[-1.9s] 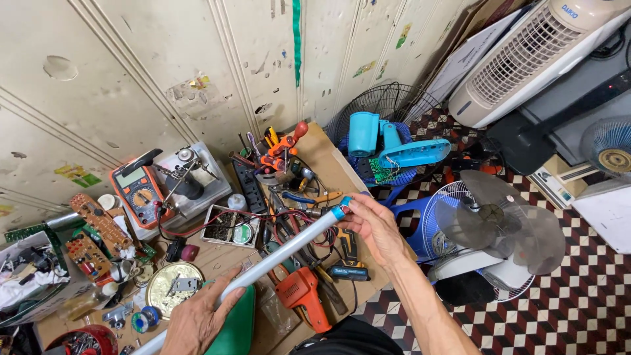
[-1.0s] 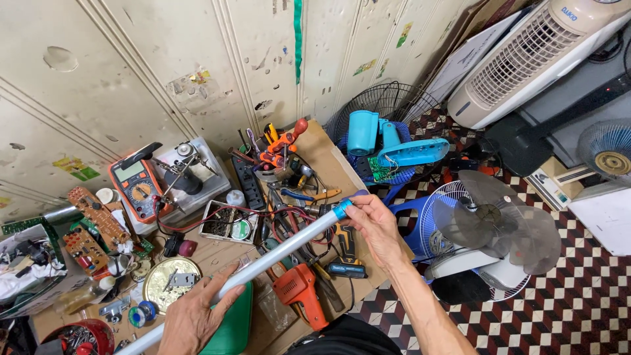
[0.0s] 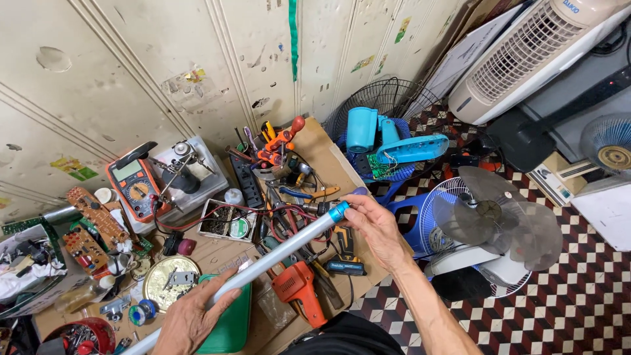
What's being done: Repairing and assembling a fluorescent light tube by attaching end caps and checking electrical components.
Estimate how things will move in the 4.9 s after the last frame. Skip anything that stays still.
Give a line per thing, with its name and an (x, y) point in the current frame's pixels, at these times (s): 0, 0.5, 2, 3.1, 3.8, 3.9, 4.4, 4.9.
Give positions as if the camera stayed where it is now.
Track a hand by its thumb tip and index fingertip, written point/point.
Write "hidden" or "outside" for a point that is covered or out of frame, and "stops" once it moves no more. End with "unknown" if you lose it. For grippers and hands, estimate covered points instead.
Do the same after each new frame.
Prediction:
left hand: (234, 295)/(230, 270) (239, 294)/(235, 273) (242, 295)/(238, 281) (235, 301)/(231, 275) stops
right hand: (350, 213)/(343, 200) (346, 216)/(340, 201) (353, 217)/(345, 203) (348, 225)/(340, 210) stops

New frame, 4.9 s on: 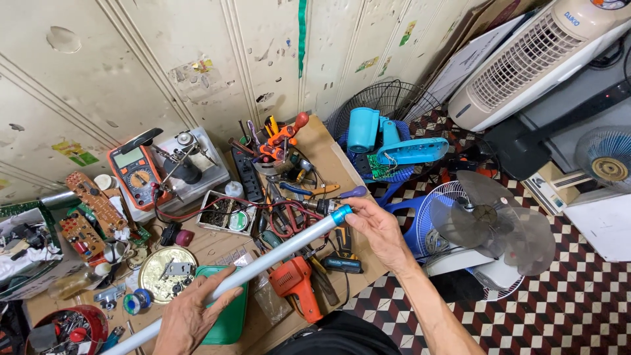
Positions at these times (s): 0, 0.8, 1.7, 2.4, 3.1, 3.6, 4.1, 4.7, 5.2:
blue metallic end cap: (344, 212) (343, 216) (336, 213) stops
left hand: (235, 294)/(231, 265) (235, 297)/(228, 272) (228, 295)/(221, 267) (222, 297)/(220, 270) (224, 295)/(224, 263) (224, 295)/(221, 266) (224, 298)/(220, 268) (230, 300)/(225, 273) (236, 300)/(229, 275)
right hand: (349, 219)/(342, 204) (370, 204)/(340, 204) (341, 215)/(347, 191) (340, 218)/(348, 196) (343, 216)/(342, 202) (337, 214)/(335, 204) (339, 213)/(335, 201) (342, 218)/(335, 204) (340, 216)/(333, 206)

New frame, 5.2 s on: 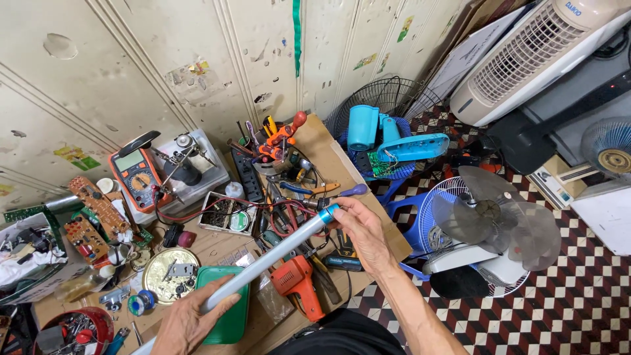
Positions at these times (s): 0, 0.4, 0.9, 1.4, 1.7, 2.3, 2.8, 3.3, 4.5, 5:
long white light tube: (235, 284) (239, 282) (244, 284) (237, 294) (234, 301) (234, 305) (218, 314) (205, 322) (198, 323) (199, 323)
blue metallic end cap: (332, 210) (334, 206) (329, 211) (328, 231) (325, 237) (325, 245) (328, 239) (321, 244) (325, 231) (321, 237)
left hand: (236, 299)/(229, 275) (232, 300)/(229, 289) (231, 306)/(228, 300) (223, 319)/(218, 307) (220, 327)/(214, 312) (216, 330)/(211, 314) (222, 325)/(213, 311) (224, 325)/(214, 310) (226, 317)/(217, 313) (229, 315)/(220, 313)
right hand: (337, 213)/(330, 204) (347, 204)/(335, 198) (332, 220)/(325, 198) (325, 246)/(317, 234) (320, 252)/(314, 240) (324, 245)/(320, 243) (326, 257)/(317, 244) (321, 241)/(316, 239) (330, 239)/(319, 229) (328, 248)/(316, 233)

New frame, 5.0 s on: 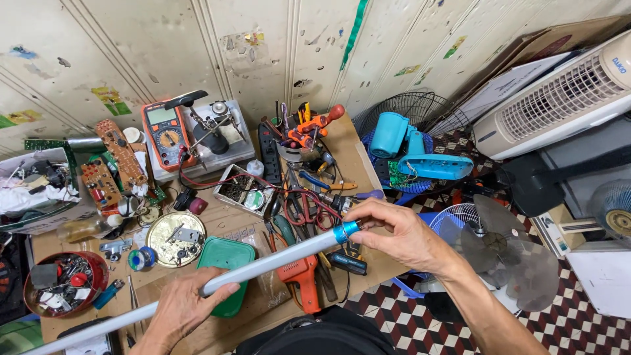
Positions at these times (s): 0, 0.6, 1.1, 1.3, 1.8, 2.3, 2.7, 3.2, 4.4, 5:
long white light tube: (212, 285) (211, 286) (158, 310) (172, 306) (199, 293) (209, 293) (202, 293) (194, 293) (202, 291) (201, 291)
blue metallic end cap: (351, 228) (354, 230) (367, 228) (366, 227) (357, 226) (359, 223) (357, 221) (354, 221) (360, 215) (356, 219)
left hand: (238, 284)/(226, 280) (242, 282)/(229, 278) (251, 283)/(236, 264) (285, 288)/(290, 295) (337, 233)/(344, 232) (341, 229)/(345, 231) (340, 225)/(344, 226) (341, 224)/(342, 225) (338, 217)/(341, 220) (339, 216)/(339, 219)
right hand: (356, 239)/(346, 223) (354, 242)/(345, 226) (365, 241)/(358, 225) (363, 239)/(357, 224) (357, 237)/(350, 225) (366, 230)/(356, 218) (364, 224)/(354, 216) (362, 227)/(355, 216) (367, 215)/(357, 208) (365, 225)/(356, 213)

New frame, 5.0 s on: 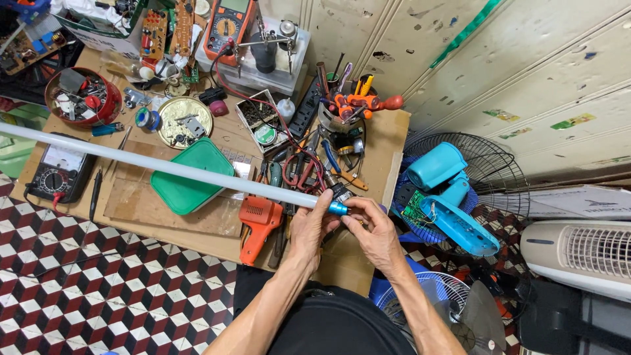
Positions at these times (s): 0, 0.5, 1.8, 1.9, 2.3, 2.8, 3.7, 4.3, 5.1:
long white light tube: (170, 168) (170, 169) (183, 177) (184, 177) (186, 180) (186, 180) (190, 185) stops
blue metallic end cap: (341, 209) (343, 209) (349, 213) (348, 213) (348, 216) (350, 217) (352, 220) stops
left hand: (327, 194)/(328, 200) (327, 196)/(328, 199) (330, 205)/(332, 198) (329, 206)/(334, 198) (330, 209)/(335, 201) (331, 211)/(335, 202) (334, 218)/(339, 209) stops
right hand: (345, 220)/(345, 204) (348, 220)/(348, 203) (351, 225)/(354, 207) (352, 226)/(353, 208) (354, 226)/(354, 210) (352, 230)/(353, 212) (354, 230)/(366, 205) (354, 231)/(357, 214) (353, 233)/(355, 219)

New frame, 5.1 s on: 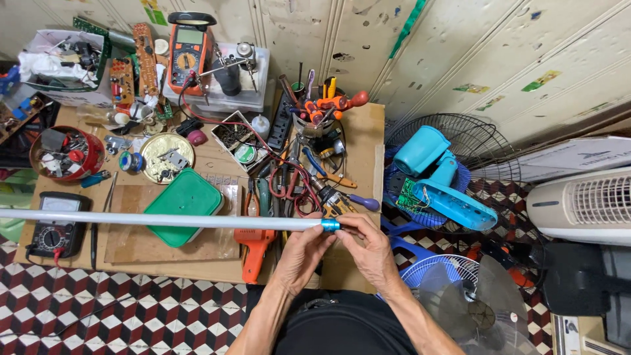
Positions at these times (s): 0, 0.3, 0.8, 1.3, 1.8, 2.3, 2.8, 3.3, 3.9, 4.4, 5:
long white light tube: (166, 220) (164, 222) (170, 222) (133, 226) (141, 228) (165, 223) stops
right hand: (338, 235)/(337, 221) (337, 239)/(347, 209) (339, 240)/(347, 209) (341, 243)/(343, 221) (340, 240)/(344, 217) (335, 238)/(342, 212) (336, 237)/(343, 210) (335, 238)/(341, 210) (335, 237)/(340, 211) (334, 236)/(340, 212) (336, 235)/(338, 218)

